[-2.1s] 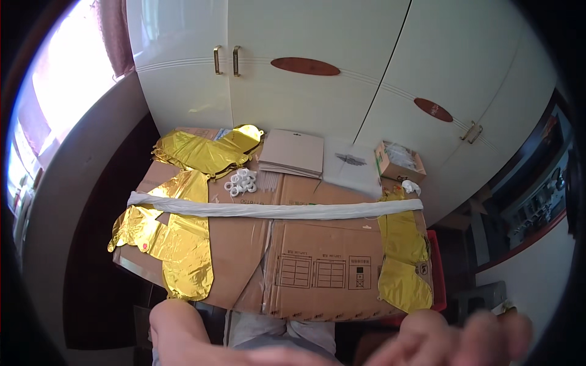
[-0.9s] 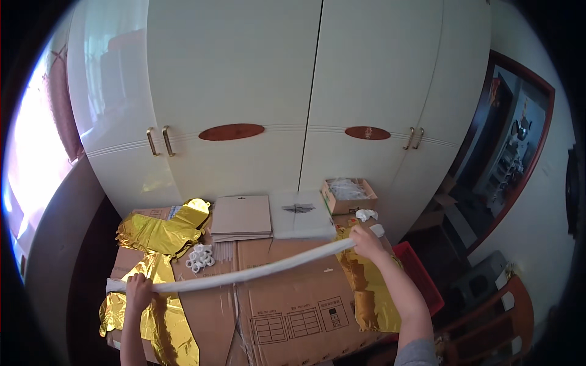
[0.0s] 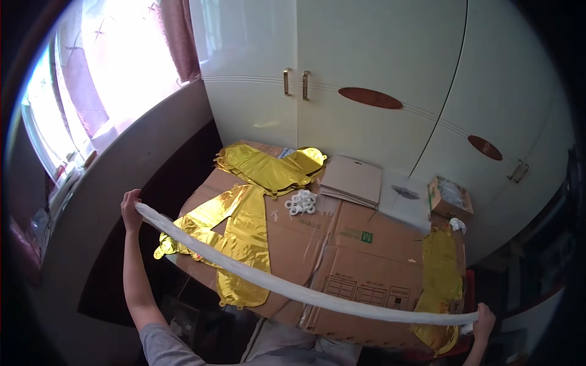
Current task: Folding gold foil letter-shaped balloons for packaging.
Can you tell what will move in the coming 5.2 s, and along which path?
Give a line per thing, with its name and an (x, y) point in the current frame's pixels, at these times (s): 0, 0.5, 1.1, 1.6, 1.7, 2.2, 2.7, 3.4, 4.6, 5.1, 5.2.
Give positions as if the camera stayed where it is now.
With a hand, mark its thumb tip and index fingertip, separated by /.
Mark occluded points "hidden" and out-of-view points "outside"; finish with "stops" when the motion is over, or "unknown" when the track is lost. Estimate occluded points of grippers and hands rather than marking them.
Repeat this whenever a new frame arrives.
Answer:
long white cloth strip: (286, 289) (266, 354) (290, 346) (279, 342) (279, 342) (279, 342) (298, 339) (296, 345) (310, 358) (285, 348) (285, 347)
open cardboard box of scraps: (181, 322) (181, 322) (181, 322) (181, 322) (181, 322) (181, 322) (181, 322) (181, 322) (186, 325) (221, 330) (219, 327)
left hand: (138, 200)/(138, 193) (135, 256)/(135, 258) (205, 317)/(201, 316) (250, 263)/(250, 248) (247, 263)/(247, 248) (196, 300)/(187, 299) (250, 302)/(255, 302) (262, 312)/(261, 311) (217, 332)/(212, 335) (252, 338)/(252, 335) (243, 329)/(242, 326)
right hand: (478, 313)/(479, 307) (446, 364)/(448, 362) (358, 364)/(356, 354) (266, 295)/(257, 268) (265, 296)/(258, 272) (265, 284)/(260, 273) (264, 283)/(261, 274) (287, 355)/(286, 333) outside/(346, 362) (296, 362)/(290, 347) (276, 340)/(267, 325)

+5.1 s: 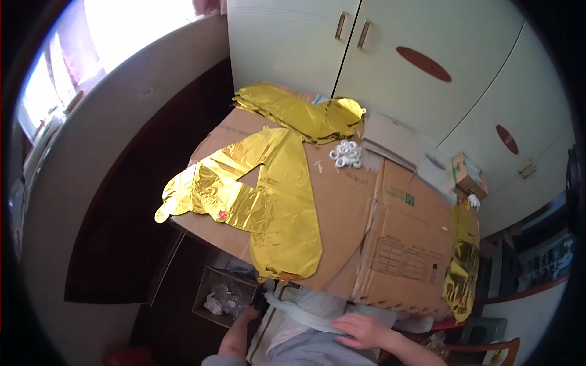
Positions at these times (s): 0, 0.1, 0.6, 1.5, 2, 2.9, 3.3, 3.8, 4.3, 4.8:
gold foil letter A balloon: (261, 197) (261, 197) (267, 195) (252, 166) (165, 123) (43, 146) (271, 175) (372, 247) (394, 227) (405, 230)
left hand: (258, 306)/(257, 303) (250, 297)/(247, 294) (275, 241)/(275, 229) (215, 161)/(216, 157) (105, 139)/(103, 135) unknown
right hand: (339, 338)/(333, 322) (325, 316)/(317, 299) (309, 259)/(303, 251) (289, 224)/(290, 210) (284, 201)/(283, 176) (283, 198)/(284, 174) (391, 196)/(354, 195) (413, 269)/(411, 256) (422, 259)/(434, 243) (355, 285)/(359, 259)

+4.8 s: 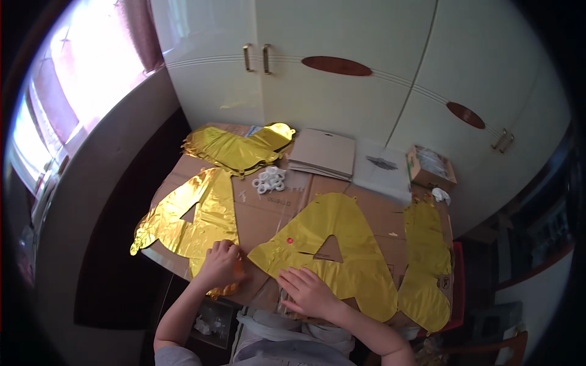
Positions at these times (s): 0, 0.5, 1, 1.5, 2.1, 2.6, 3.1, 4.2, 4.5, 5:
left hand: (248, 271)/(239, 250) (258, 266)/(257, 258) (254, 259)/(253, 255) (236, 248)/(227, 225) (226, 274)/(225, 247) (207, 276)/(213, 251) (243, 231)/(230, 204) (234, 219)/(221, 197) (270, 253)/(267, 222) (277, 279)/(288, 248)
right hand: (286, 301)/(283, 276) (275, 267)/(293, 236) (281, 263)/(281, 262) (272, 288)/(272, 272) (274, 281)/(274, 259) (274, 280)/(273, 258) (276, 279)/(274, 259) (272, 285)/(268, 263) (303, 282)/(309, 254) (401, 303)/(408, 287)

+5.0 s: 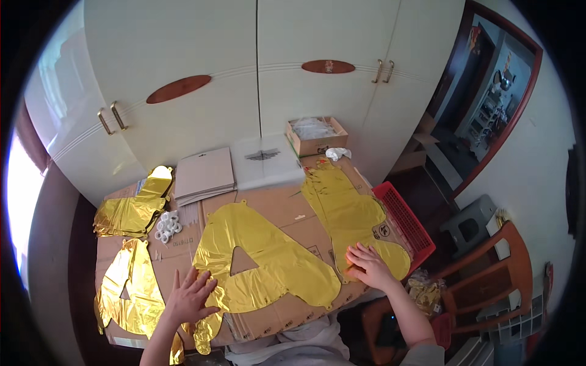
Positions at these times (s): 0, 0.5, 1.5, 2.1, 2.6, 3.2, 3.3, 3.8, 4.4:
gold foil letter L balloon: (351, 220) (351, 216) (407, 175) (339, 226) (236, 254) (251, 272) (252, 270) (210, 230) (210, 230)
left hand: (221, 310)/(213, 279) (322, 273)/(328, 260) (357, 239)/(356, 215) (293, 211)/(321, 224) (209, 232)/(209, 223) (255, 275)/(250, 247) (253, 274)/(247, 247) stops
right hand: (349, 271)/(347, 254) (358, 252)/(358, 249) (443, 183)/(438, 179) (323, 268)/(323, 265) (245, 311)/(244, 308) (303, 281)/(305, 257) (301, 280)/(302, 254) (297, 267)/(297, 245) unknown

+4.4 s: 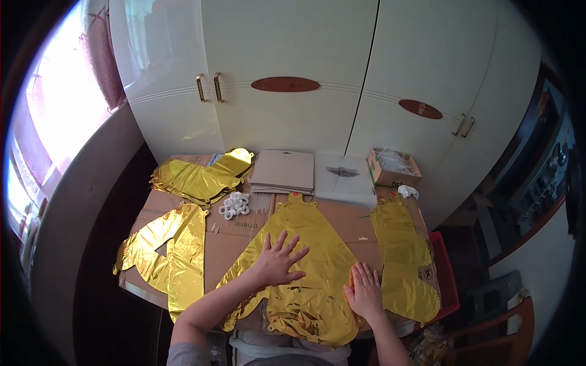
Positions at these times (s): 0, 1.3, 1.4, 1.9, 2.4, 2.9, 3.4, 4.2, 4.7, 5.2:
left hand: (303, 274)/(306, 247) (196, 194)/(196, 185) (196, 194)/(196, 185) (194, 192)/(195, 186) (192, 192)/(194, 189) (201, 195)/(204, 193) stops

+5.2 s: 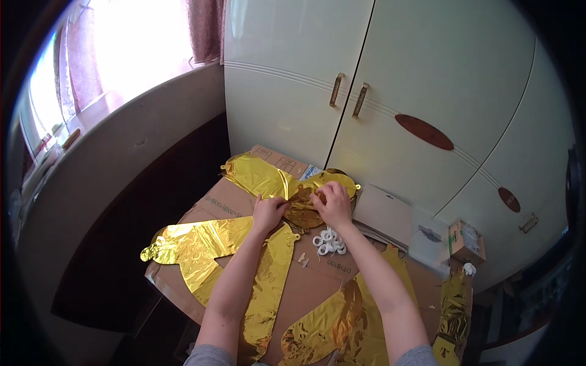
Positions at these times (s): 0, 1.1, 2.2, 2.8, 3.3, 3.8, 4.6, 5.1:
gold foil bent letter balloon: (288, 184) (289, 180) (410, 248) (430, 345) (397, 331) (394, 327) (394, 326) (389, 325)
left hand: (288, 204)/(285, 204) (278, 192)/(278, 189) (414, 250)/(413, 225) (400, 312)/(406, 313) (342, 329)/(349, 323) (350, 311)/(356, 294) (364, 336)/(376, 309) (363, 342)/(376, 313)
right hand: (310, 200)/(319, 189) (311, 216)/(320, 196) (433, 259)/(433, 255) outside outside outside outside (392, 361)/(400, 348)

